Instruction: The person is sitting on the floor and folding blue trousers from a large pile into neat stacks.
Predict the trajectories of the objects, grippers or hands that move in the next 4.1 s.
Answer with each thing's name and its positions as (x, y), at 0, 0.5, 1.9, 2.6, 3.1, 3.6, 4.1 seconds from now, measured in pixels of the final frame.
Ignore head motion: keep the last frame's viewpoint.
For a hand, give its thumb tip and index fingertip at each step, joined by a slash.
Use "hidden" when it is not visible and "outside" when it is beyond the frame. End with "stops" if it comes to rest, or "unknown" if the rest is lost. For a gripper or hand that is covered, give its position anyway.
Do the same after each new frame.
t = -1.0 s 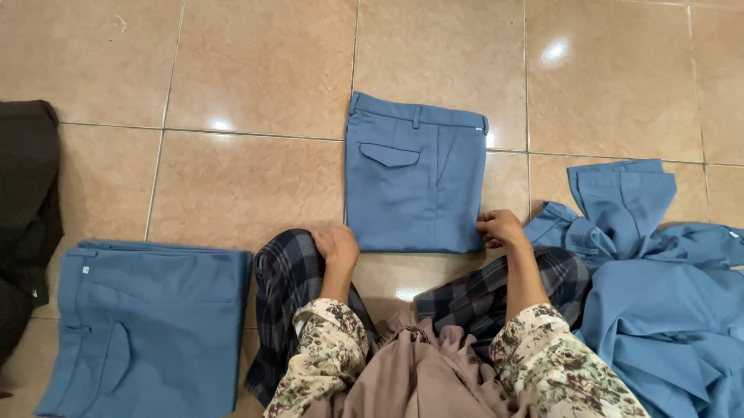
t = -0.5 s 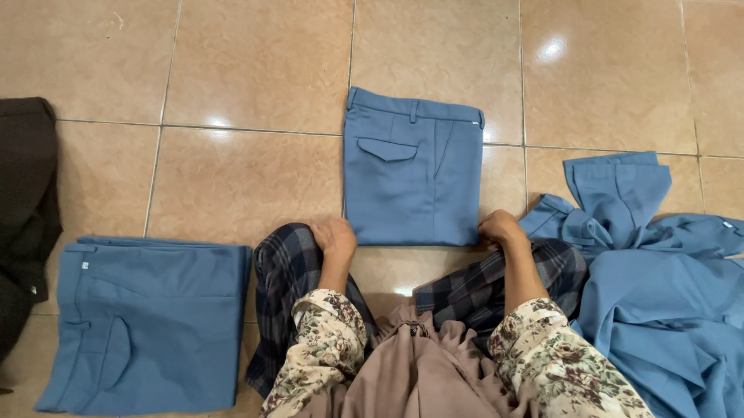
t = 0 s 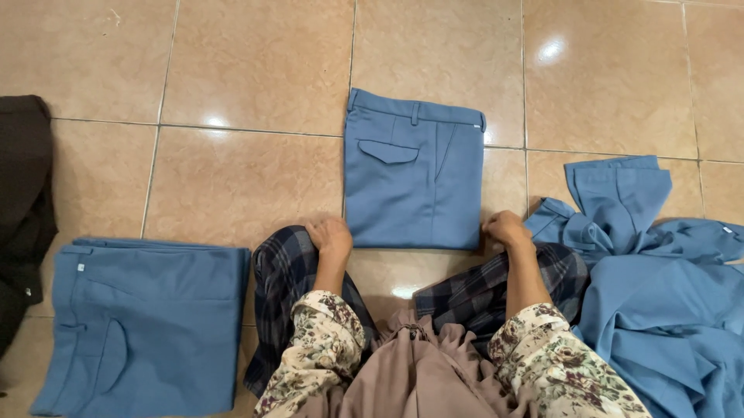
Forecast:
folded blue trousers: (414, 173) (414, 173) (414, 184) (398, 183) (203, 233) (153, 357) (156, 355)
left hand: (335, 223)/(337, 221) (385, 205)/(374, 179) (377, 194)/(358, 191) (356, 179)/(346, 180) (161, 274)/(161, 278) (154, 401)/(150, 413) (175, 403)/outside
right hand: (487, 226)/(486, 223) (440, 203)/(458, 183) (453, 199)/(475, 192) (431, 177)/(445, 174) (234, 196)/(245, 181) (176, 293)/(170, 270) (204, 293)/(183, 269)

